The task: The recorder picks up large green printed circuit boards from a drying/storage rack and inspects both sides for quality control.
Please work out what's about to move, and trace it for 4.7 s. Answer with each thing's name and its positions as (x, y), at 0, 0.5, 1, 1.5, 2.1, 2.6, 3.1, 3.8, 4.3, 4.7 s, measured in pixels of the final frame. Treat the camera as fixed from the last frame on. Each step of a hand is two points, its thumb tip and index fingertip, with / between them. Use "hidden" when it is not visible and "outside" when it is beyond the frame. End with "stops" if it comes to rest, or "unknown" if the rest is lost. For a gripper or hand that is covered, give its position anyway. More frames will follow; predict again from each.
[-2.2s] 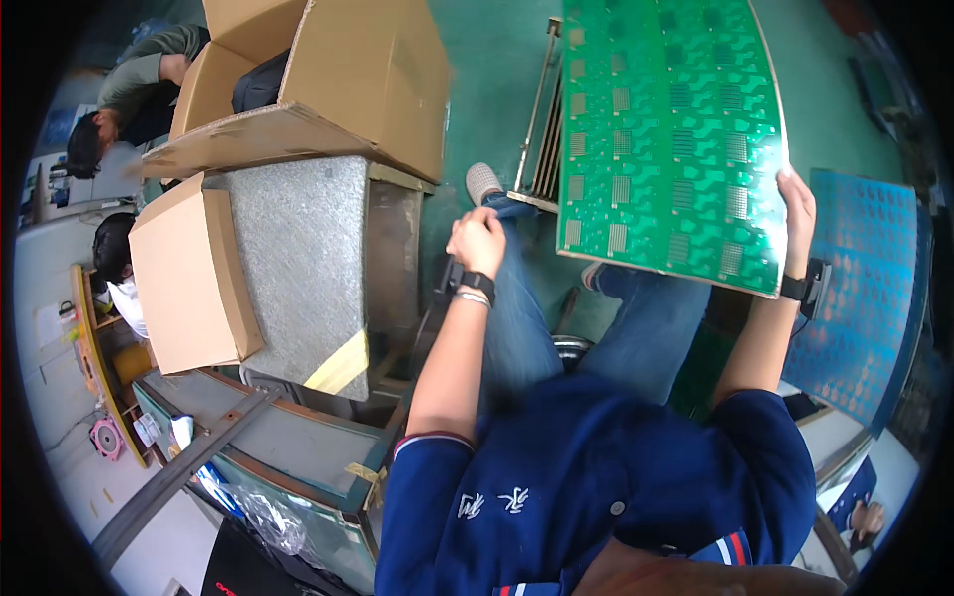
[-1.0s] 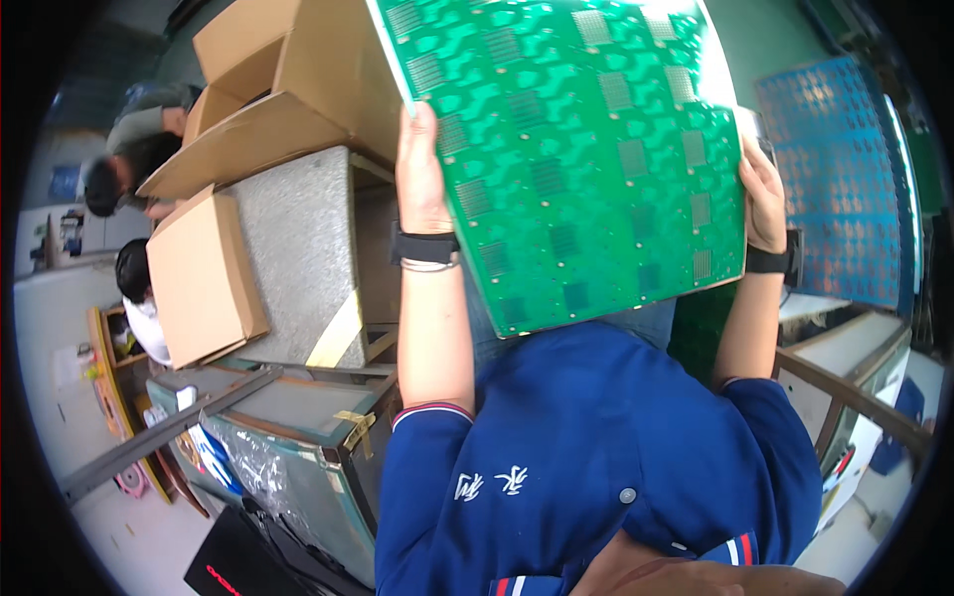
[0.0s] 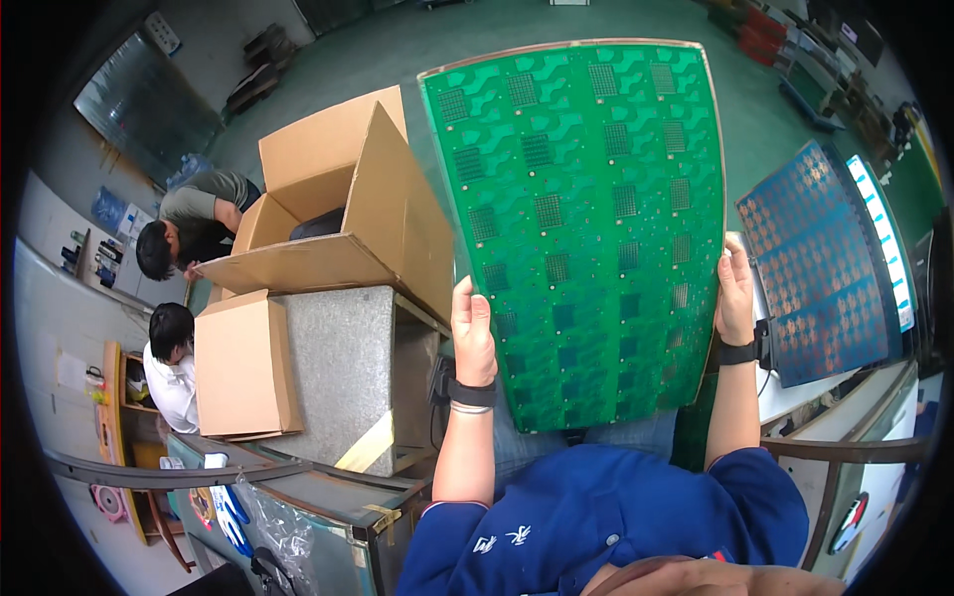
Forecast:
large green printed circuit board: (587, 223) (615, 297) (595, 259) (591, 280) (591, 283) (596, 252) (580, 235) (578, 255) (573, 267) (594, 205)
left hand: (480, 293)/(483, 275) (506, 288)/(484, 251) (485, 293)/(489, 268) (482, 286)/(491, 262) (488, 288)/(497, 268) (494, 301)/(499, 278) (486, 306)/(487, 285) (473, 298)/(479, 284) (470, 291)/(471, 274) (493, 334)/(493, 330)
right hand: (723, 257)/(716, 238) (732, 248)/(724, 230) (726, 252)/(723, 222) (715, 249)/(710, 223) (705, 259)/(700, 236) (712, 262)/(709, 244) (709, 267)/(708, 254) (715, 259)/(694, 232) (680, 287)/(665, 270) (622, 230)/(627, 213)

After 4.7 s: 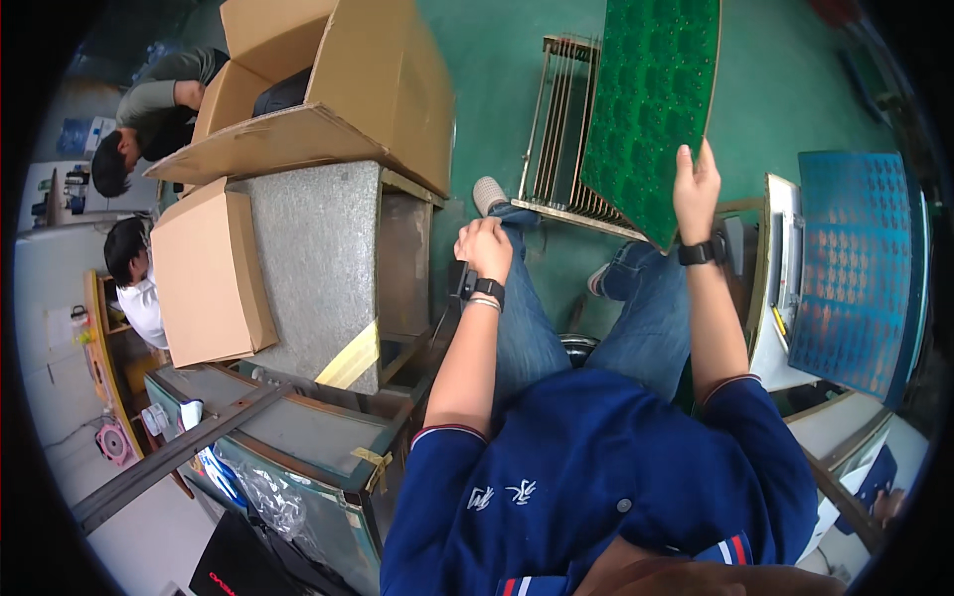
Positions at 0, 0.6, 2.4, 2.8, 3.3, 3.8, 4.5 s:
large green printed circuit board: (653, 104) (586, 113) hidden hidden hidden hidden hidden
large green printed circuit board: hidden hidden (677, 191) (644, 250) (627, 241) (663, 181) (693, 285)
left hand: (496, 228)/(496, 223) (481, 235)/(482, 230) (548, 171)/(559, 140) (513, 203)/(524, 171) (497, 208)/(507, 172) (531, 250)/(534, 201) (565, 210)/(573, 198)
right hand: (683, 147)/(691, 127) (599, 135)/(609, 116) (802, 269)/(781, 247) (795, 280)/(769, 248) (778, 276)/(761, 239) (795, 227)/(778, 214) (816, 236)/(821, 215)

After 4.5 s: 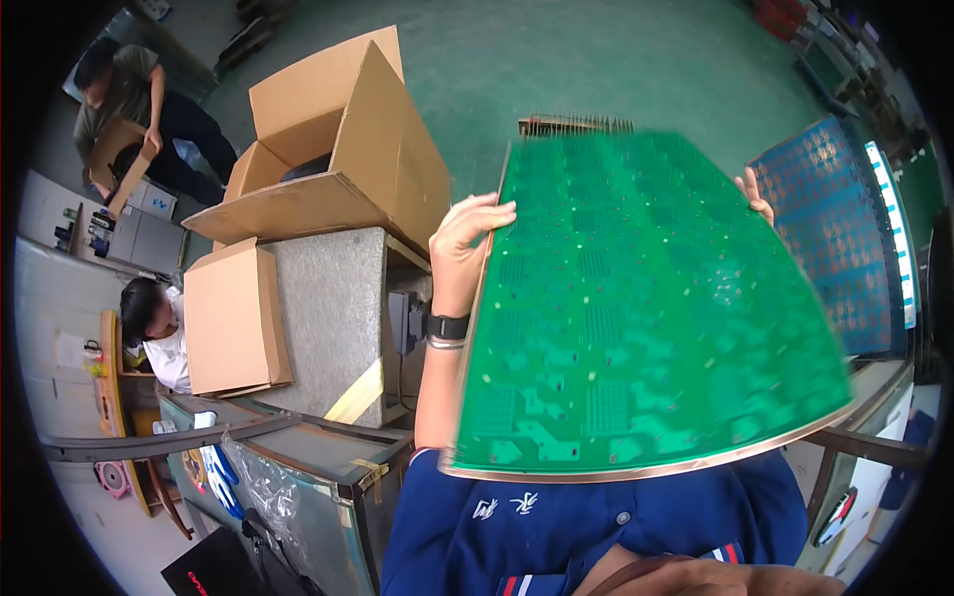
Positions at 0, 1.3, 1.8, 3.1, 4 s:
large green printed circuit board: (634, 276) (605, 182) (590, 203) (549, 170) hidden
left hand: (508, 229)/(510, 217) (487, 242)/(491, 215) (477, 235)/(485, 212) (483, 289)/(481, 287) (478, 290)/(476, 288)
right hand: (752, 210)/(751, 189) (733, 237)/(741, 206) (705, 278)/(688, 257) (559, 185)/(565, 169) (540, 216)/(544, 212)

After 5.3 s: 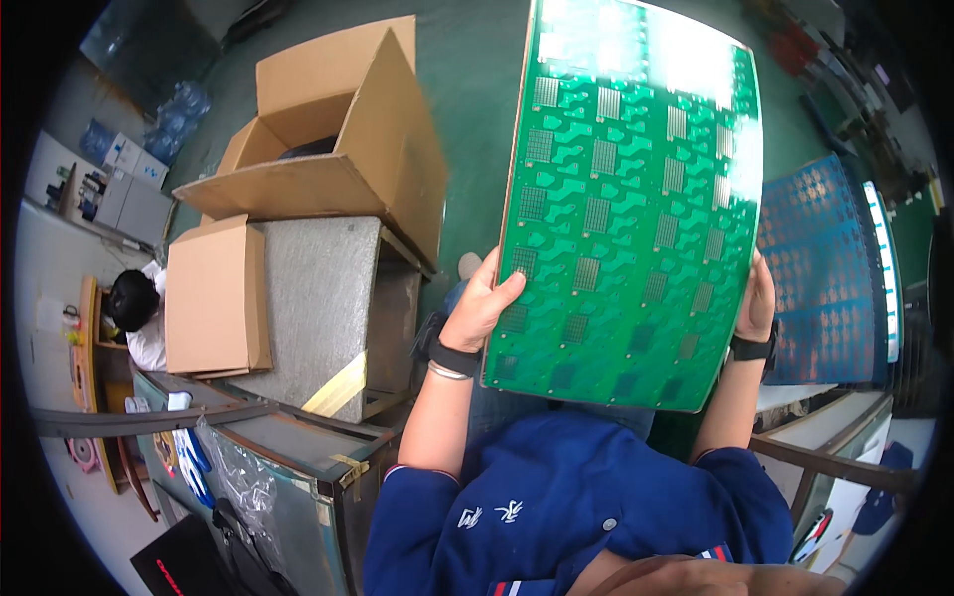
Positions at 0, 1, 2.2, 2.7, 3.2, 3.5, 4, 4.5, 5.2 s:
large green printed circuit board: (629, 209) (583, 219) (586, 248) (603, 284) (613, 278) (625, 277) (620, 274) (623, 184) (553, 181)
left hand: (523, 275)/(526, 237) (423, 294)/(430, 275) (384, 286)/(390, 275) (431, 289)/(425, 264) (422, 301)/(422, 275) (424, 298)/(416, 269) (441, 294)/(451, 282) (524, 292)/(534, 291) (471, 268)/(473, 269)
right hand: (755, 261)/(737, 240) (804, 273)/(793, 252) (781, 279)/(779, 264) (779, 280)/(774, 259) (787, 280)/(780, 252) (788, 281)/(779, 249) (766, 268)/(749, 234) (676, 230)/(675, 213) (561, 196)/(568, 178)

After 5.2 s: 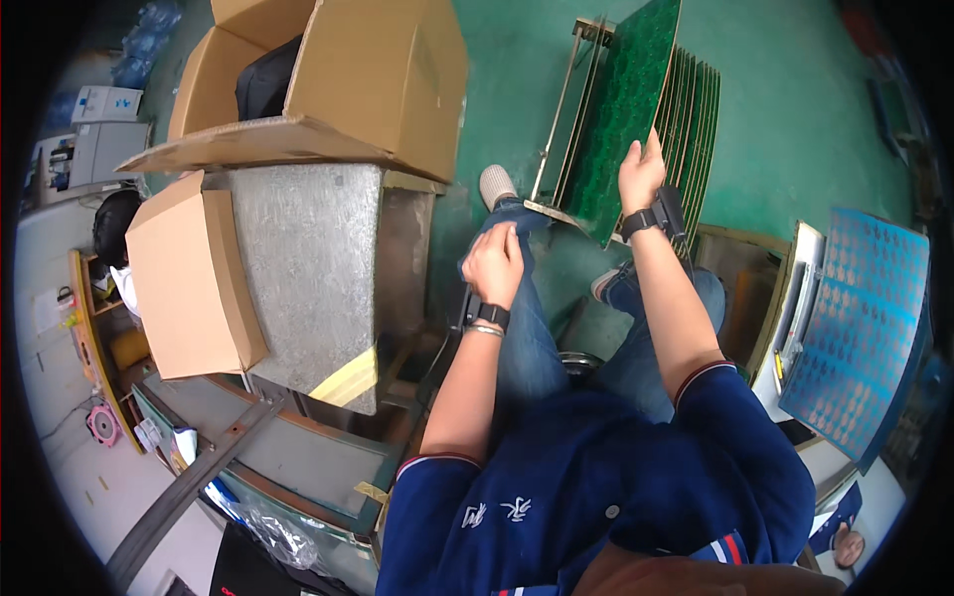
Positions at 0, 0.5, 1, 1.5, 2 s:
large green printed circuit board: (626, 116) (597, 123) hidden hidden hidden
large green printed circuit board: hidden (584, 116) (590, 111) (685, 186) (726, 295)
left hand: (510, 229)/(511, 227) (505, 235)/(507, 233) (517, 228)/(518, 227) (509, 215)/(527, 216) (605, 280)/(618, 245)
right hand: (636, 142)/(649, 121) (583, 146)/(592, 124) (587, 144)/(592, 136) (806, 264)/(787, 243) (819, 356)/(810, 321)

